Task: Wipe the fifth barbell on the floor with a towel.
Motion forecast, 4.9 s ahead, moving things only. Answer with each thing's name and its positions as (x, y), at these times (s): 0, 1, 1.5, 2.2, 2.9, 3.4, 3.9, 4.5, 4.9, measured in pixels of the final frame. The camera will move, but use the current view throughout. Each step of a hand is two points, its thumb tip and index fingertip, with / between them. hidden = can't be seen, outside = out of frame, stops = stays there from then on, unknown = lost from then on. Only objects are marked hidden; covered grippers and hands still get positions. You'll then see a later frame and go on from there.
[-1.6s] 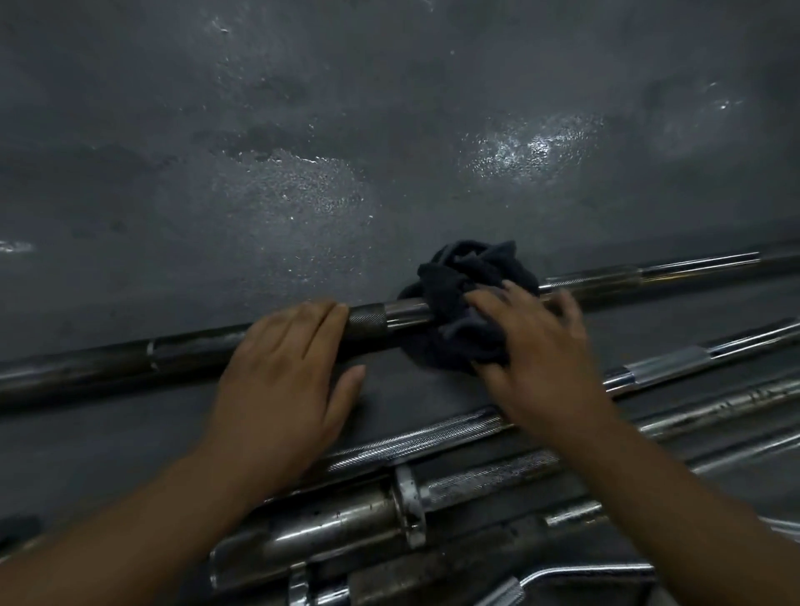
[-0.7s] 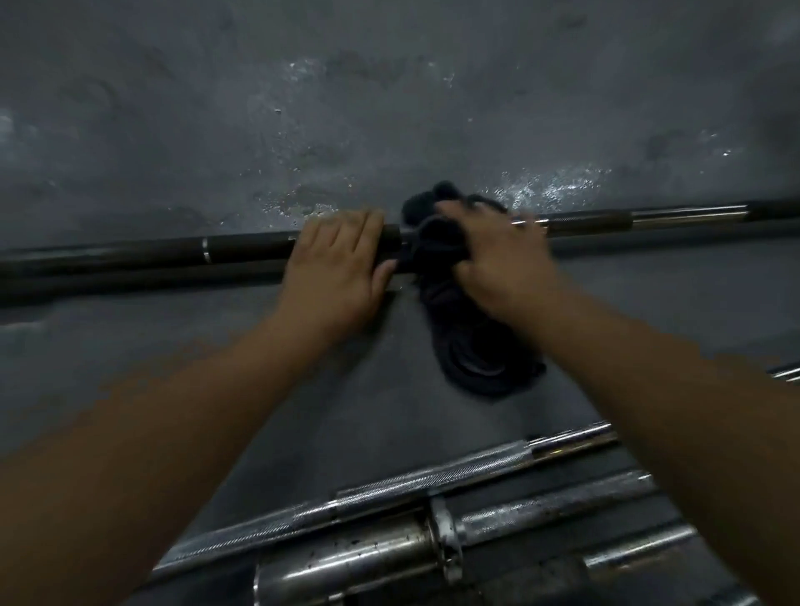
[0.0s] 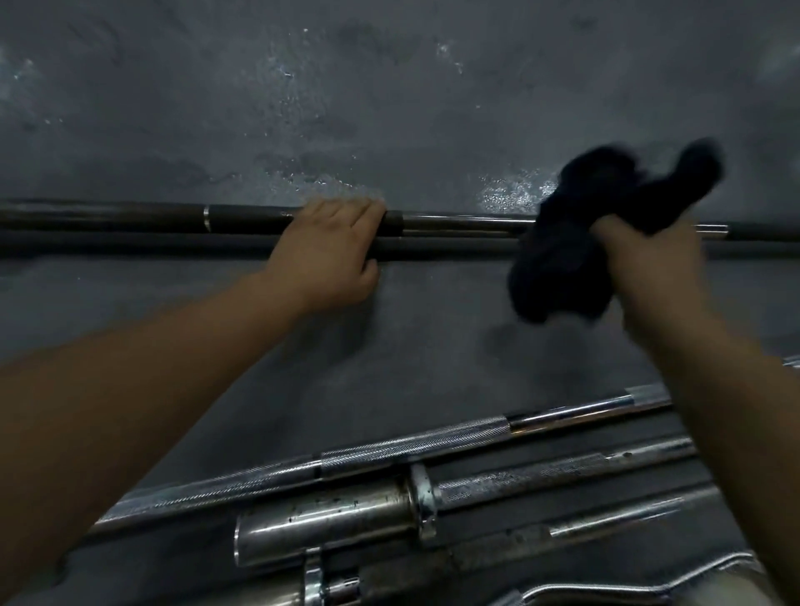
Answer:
dark navy towel: (588, 231) (488, 308) (493, 303) (471, 292) (470, 289) (522, 310) (488, 349) (457, 347) (424, 318)
long barbell with dark knurled shaft: (612, 229) (615, 299) (609, 296) (605, 284) (602, 290) (630, 306) (622, 312) (607, 309) (606, 307)
left hand: (370, 263)/(370, 213) (344, 372)/(365, 282) (396, 391)/(363, 278) (422, 362)/(369, 261) (422, 371)/(380, 275) (401, 405)/(375, 303) (402, 399)/(371, 299) (397, 403)/(371, 298) (395, 395)/(372, 294)
right hand: (587, 225)/(605, 200) (459, 349)/(464, 285) (467, 310)/(458, 266) (457, 310)/(444, 259) (417, 324)/(408, 279) (526, 316)/(531, 280) (516, 341)/(522, 267) (443, 244)/(437, 211) (434, 363)/(415, 297)

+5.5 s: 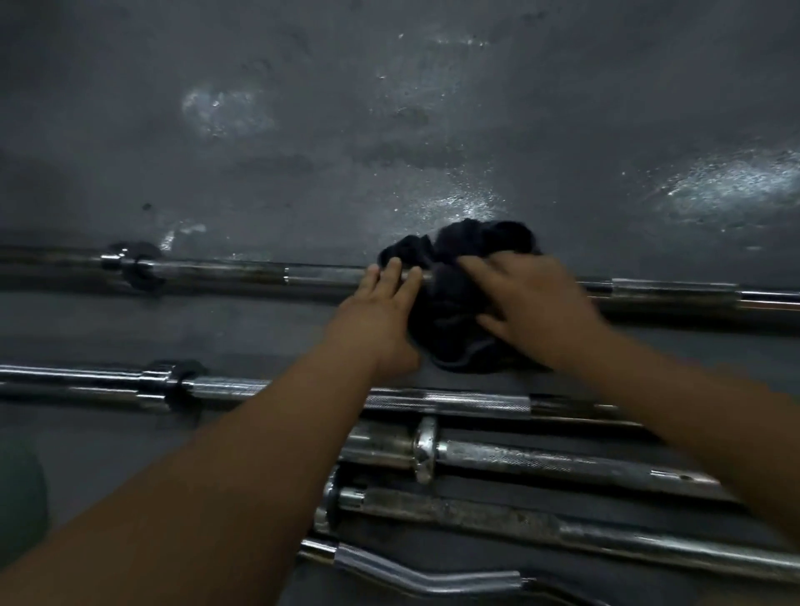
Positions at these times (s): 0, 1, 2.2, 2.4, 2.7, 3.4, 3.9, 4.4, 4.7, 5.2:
dark navy towel: (460, 294) (428, 290) (377, 232) (325, 232) (312, 226) (336, 277) (340, 265) (295, 256) (294, 246) (262, 238)
long barbell with dark knurled shaft: (675, 295) (601, 299) (468, 219) (452, 216) (440, 221) (420, 250) (399, 245) (362, 229) (400, 231) (417, 239)
left hand: (416, 353)/(416, 260) (280, 315)/(330, 259) (289, 222)/(311, 192) (264, 207)/(280, 199) (241, 225)/(254, 201) (193, 280)/(208, 240) (204, 266)/(215, 218) (210, 263)/(224, 209) (208, 267)/(228, 205) (218, 270)/(234, 235)
right hand: (484, 324)/(471, 261) (445, 312)/(440, 263) (329, 220)/(358, 217) (315, 238)/(341, 213) (259, 224)/(284, 221) (345, 288)/(369, 259) (332, 260)/(372, 248) (285, 239)/(329, 204) (301, 286)/(296, 228) (247, 262)/(275, 229)

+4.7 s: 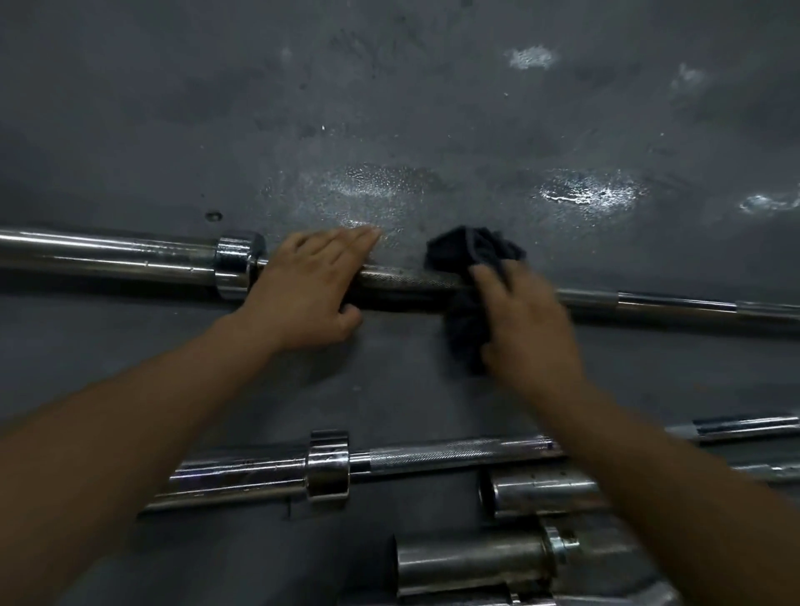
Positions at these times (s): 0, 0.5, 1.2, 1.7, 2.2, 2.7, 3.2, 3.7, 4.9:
dark navy towel: (472, 287) (451, 281) (550, 279) (561, 283) (553, 279) (545, 276) (530, 227) (470, 300) (565, 349)
long barbell with dark knurled shaft: (765, 312) (781, 321) outside outside (759, 300) (754, 287) (775, 254) (791, 318) (491, 335)
left hand: (352, 310)/(370, 230) (358, 312)/(363, 265) (373, 278)/(405, 227) (456, 328)/(431, 240) (513, 397)/(472, 307) (430, 312)/(420, 219) (437, 254)/(425, 163) (448, 344)/(415, 255) (374, 403)/(354, 329)
right hand: (485, 333)/(478, 267) (450, 312)/(451, 267) (539, 271)/(544, 240) (595, 327)/(541, 282) (590, 325)/(542, 280) (538, 276)/(542, 232) (544, 256)/(532, 217) (458, 319)/(436, 278) (578, 363)/(564, 305)

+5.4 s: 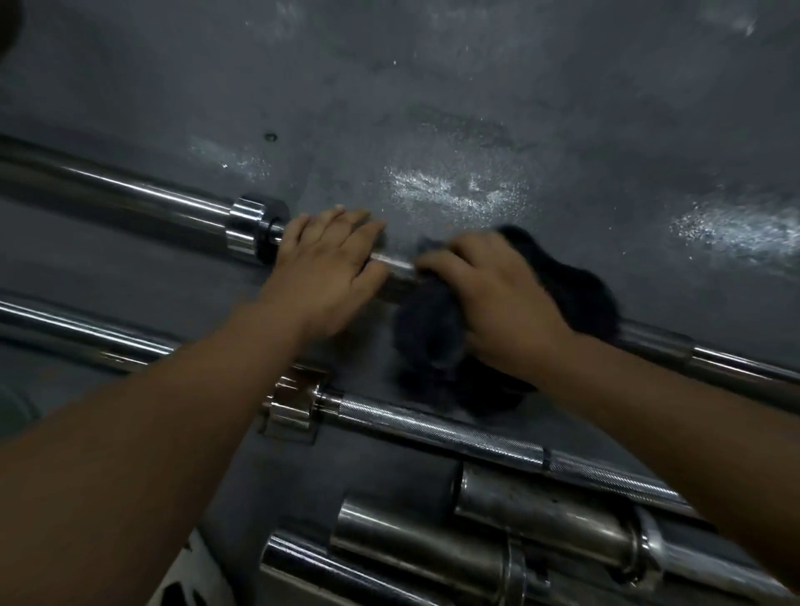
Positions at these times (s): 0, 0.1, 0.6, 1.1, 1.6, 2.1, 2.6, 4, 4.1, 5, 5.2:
dark navy towel: (481, 325) (426, 301) (508, 312) (322, 196) (317, 193) (492, 299) (498, 282) (755, 437) (787, 446) (710, 424) (709, 427)
long barbell with dark knurled shaft: (738, 367) (394, 246) (471, 287) (661, 275) (745, 259) outside outside outside outside outside outside
left hand: (383, 258)/(380, 217) (380, 236)/(375, 189) (274, 287)/(318, 204) (308, 113)/(323, 72) (299, 41)/(324, 21) (320, 176)/(341, 149) (365, 267)/(388, 202) (610, 452)/(580, 354) (629, 476)/(584, 376) (600, 511)/(596, 383) (585, 538)/(595, 386)
right hand: (443, 314)/(429, 264) (410, 302)/(401, 238) (552, 382)/(543, 273) (303, 172)/(325, 162) (328, 194)/(346, 151) (544, 280)/(582, 263) (535, 254)/(574, 229) outside outside (697, 495)/(705, 415) (686, 495)/(706, 412)

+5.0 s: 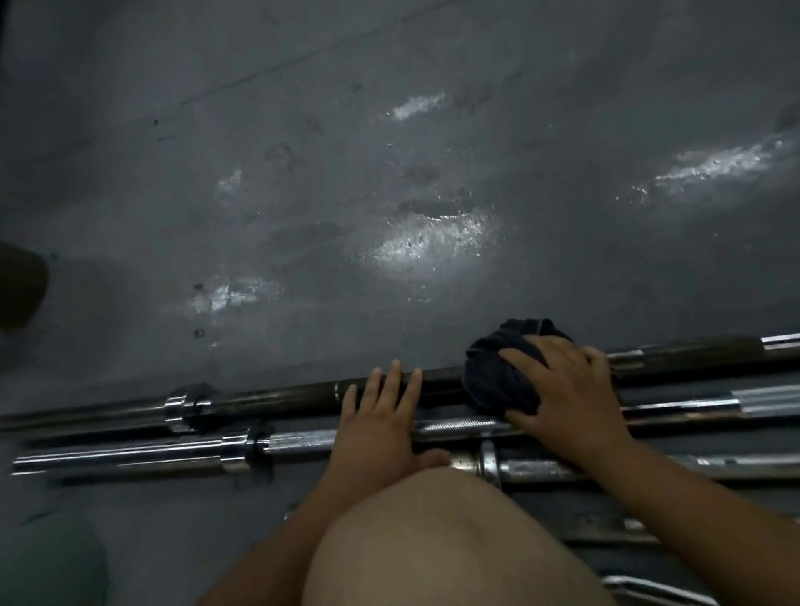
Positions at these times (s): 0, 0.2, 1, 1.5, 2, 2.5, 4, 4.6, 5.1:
dark navy towel: (506, 362) (509, 365) (554, 429) (560, 454) (553, 488) (464, 589) (555, 442) hidden hidden
left hand: (449, 452)/(419, 364) (447, 476)/(419, 366) (416, 478)/(423, 367) (514, 594)/(462, 494) (489, 605)/(458, 491) outside/(390, 518) (440, 470)/(414, 373) unknown
right hand: (508, 415)/(508, 357) (509, 419)/(509, 355) (509, 487)/(531, 416) (526, 500)/(533, 461) (524, 561)/(532, 488) outside (575, 507)/(566, 457) unknown

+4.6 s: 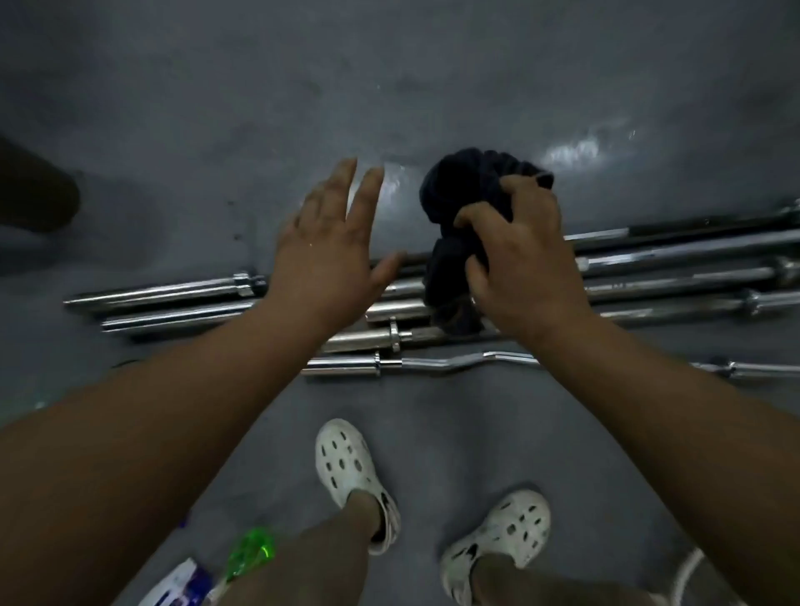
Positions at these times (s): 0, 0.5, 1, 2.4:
dark navy towel: (465, 225) hidden hidden outside

